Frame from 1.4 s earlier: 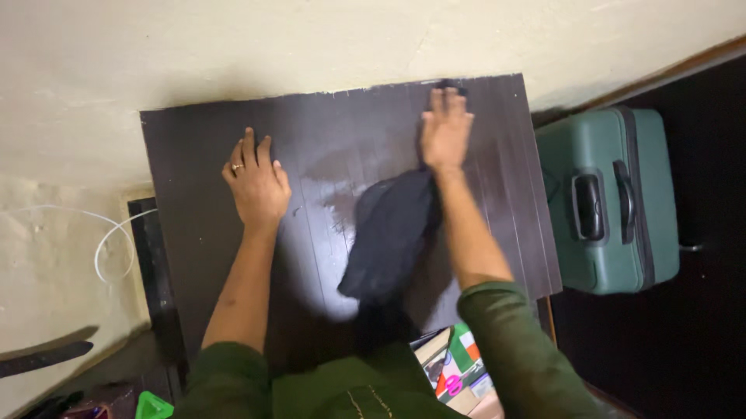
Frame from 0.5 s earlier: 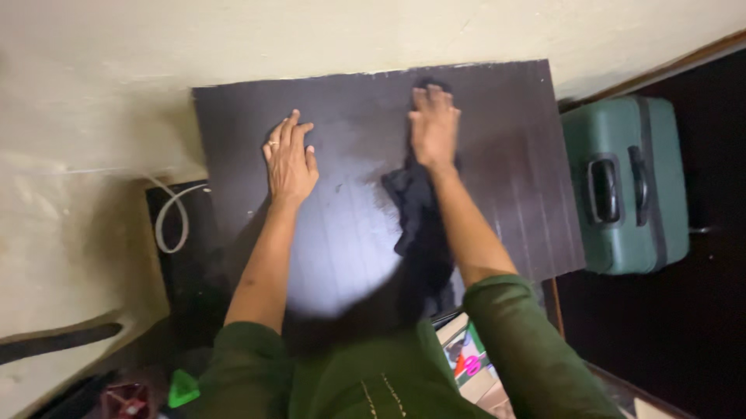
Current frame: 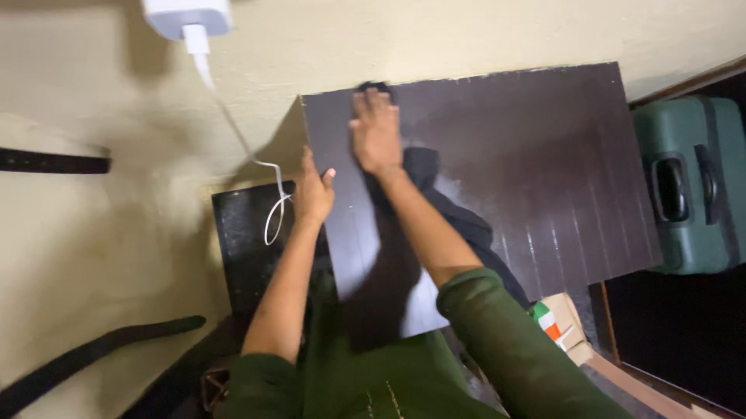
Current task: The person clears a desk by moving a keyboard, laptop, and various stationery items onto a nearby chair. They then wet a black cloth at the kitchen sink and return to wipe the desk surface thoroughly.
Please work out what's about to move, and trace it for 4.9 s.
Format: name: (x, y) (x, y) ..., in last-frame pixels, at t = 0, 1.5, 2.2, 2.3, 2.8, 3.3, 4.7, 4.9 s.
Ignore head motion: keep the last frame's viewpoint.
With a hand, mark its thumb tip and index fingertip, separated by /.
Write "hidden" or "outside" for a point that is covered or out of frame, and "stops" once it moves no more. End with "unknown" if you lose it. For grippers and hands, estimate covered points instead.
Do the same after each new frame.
black cloth: (441, 204) (467, 291) (477, 309) (470, 321) (456, 317) (475, 324) (388, 362) (353, 372)
left hand: (330, 174)/(304, 149) (347, 235)/(331, 211) (339, 233)/(319, 212) (335, 230)/(312, 213) (339, 231)/(318, 209) (362, 234)/(331, 214) (361, 235)/(350, 202) (362, 234)/(349, 200)
right hand: (354, 123)/(362, 95) (389, 246)/(390, 217) (395, 264)/(397, 236) (369, 270)/(363, 244) (351, 284)/(345, 257) (465, 267)/(475, 242) (358, 327)/(348, 300) (344, 337)/(338, 308)

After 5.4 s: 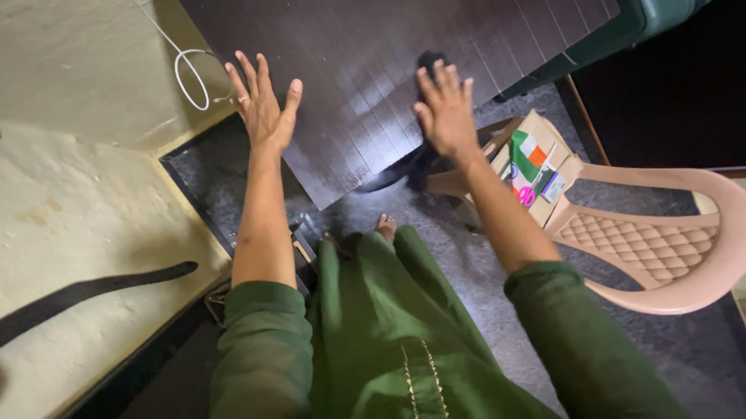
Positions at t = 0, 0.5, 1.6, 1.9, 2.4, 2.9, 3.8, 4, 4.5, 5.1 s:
black cloth: (422, 157) (386, 169) (549, 48) (491, 9) (555, 26) (527, 10) (580, 16) (582, 20) outside outside
left hand: (303, 84)/(259, 56) (309, 84)/(262, 55) (449, 33)/(441, 3) (448, 34)/(440, 3) (452, 30)/(443, 2) (483, 0)/outside outside outside outside outside
right hand: (411, 108)/(419, 72) (342, 137)/(329, 107) (538, 8)/outside (477, 45)/(482, 13) (545, 4)/outside (515, 8)/outside outside outside outside outside

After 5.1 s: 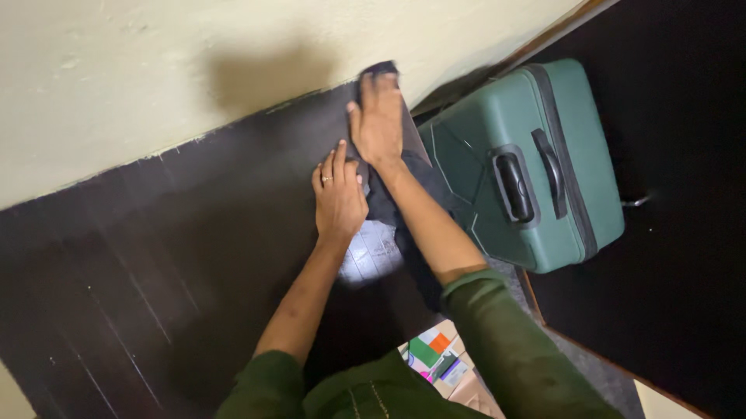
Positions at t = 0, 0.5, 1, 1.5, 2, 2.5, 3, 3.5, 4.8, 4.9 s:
black cloth: (420, 186) (406, 195) (374, 216) (313, 266) (220, 281) (303, 267) (279, 329) (337, 332) (369, 319) (385, 315)
left hand: (360, 179)/(354, 162) (342, 182)/(341, 175) (138, 215)/(119, 206) (111, 236)/(102, 224) (28, 262)/(8, 250) (40, 260)/(17, 250) (116, 287)/(104, 269) (123, 279)/(113, 266) (286, 274)/(287, 270) (290, 275)/(288, 268)
right hand: (353, 106)/(369, 77) (330, 134)/(329, 99) (278, 137)/(287, 105) (184, 184)/(186, 153) (62, 235)/(61, 195) (235, 204)/(252, 179) (189, 303)/(202, 278) (282, 329)/(303, 311) (324, 314)/(357, 299) (346, 303)/(378, 287)

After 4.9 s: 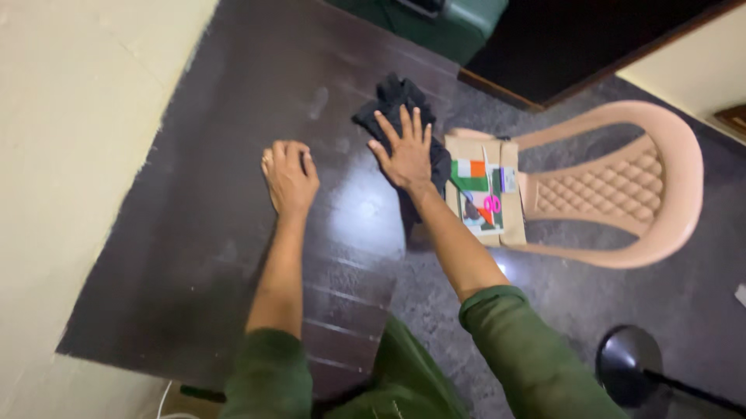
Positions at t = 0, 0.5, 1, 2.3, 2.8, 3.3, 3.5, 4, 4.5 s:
black cloth: (402, 122) (375, 160) (394, 101) (356, 226) (339, 224) (302, 232) (378, 187) (359, 133) (383, 87)
left hand: (312, 153)/(305, 147) (306, 143)/(288, 130) (309, 140)/(277, 119) (261, 221)/(244, 202) (185, 254)/(180, 247) (208, 200)/(210, 198) (235, 175)/(235, 172) (229, 119)/(218, 119) (228, 116)/(219, 109)
right hand: (369, 142)/(379, 110) (327, 172)/(319, 152) (338, 117)/(331, 88) (318, 237)/(317, 209) (309, 228)/(319, 197) (262, 245)/(259, 215) (342, 188)/(353, 163) (337, 151)/(339, 126) (346, 39)/(365, 21)

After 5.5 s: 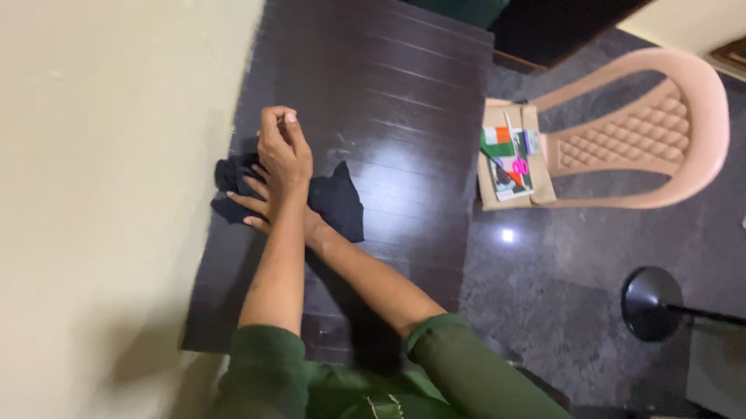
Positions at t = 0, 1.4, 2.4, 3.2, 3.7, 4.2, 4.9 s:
black cloth: (315, 198) (471, 172) (436, 184) (347, 292) (371, 267) (321, 329) (382, 340)
left hand: (290, 112)/(290, 114) (398, 167)/(392, 170) (387, 167)/(385, 170) (255, 290)/(255, 290) (227, 319)/(212, 311) (233, 317)/(219, 308) (258, 302)/(234, 299)
right hand: (246, 218)/(234, 190) (454, 177)/(477, 158) (390, 182)/(393, 154) (286, 301)/(281, 274) (336, 259)/(332, 233) (273, 342)/(265, 320) (344, 340)/(348, 315)

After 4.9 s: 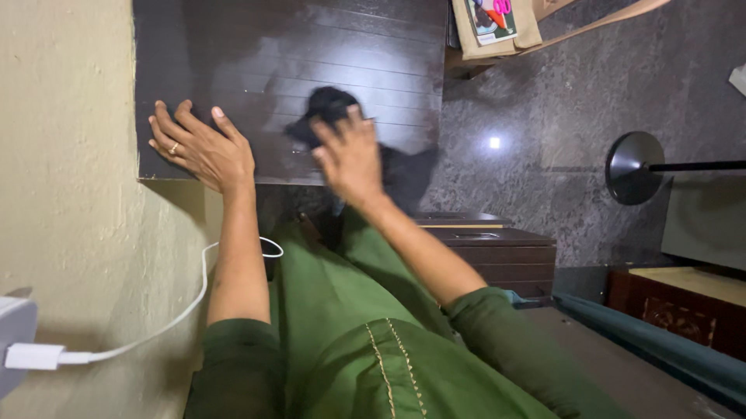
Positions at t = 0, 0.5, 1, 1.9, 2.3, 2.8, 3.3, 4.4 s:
black cloth: (361, 145) (396, 77) (325, 84) (271, 120) (367, 73) (367, 119) (387, 14) outside
left hand: (216, 109)/(187, 106) (219, 111)/(187, 104) (218, 111)/(186, 104) (233, 130)/(174, 104) (244, 127)/(197, 106) (261, 104)/(228, 90) (334, 49)/(312, 31) (360, 15)/outside
right hand: (320, 150)/(320, 120) (356, 74)/(368, 30) (295, 103)/(281, 72) (221, 166)/(195, 147) (336, 91)/(327, 63) (334, 141)/(319, 116) (364, 29)/outside outside

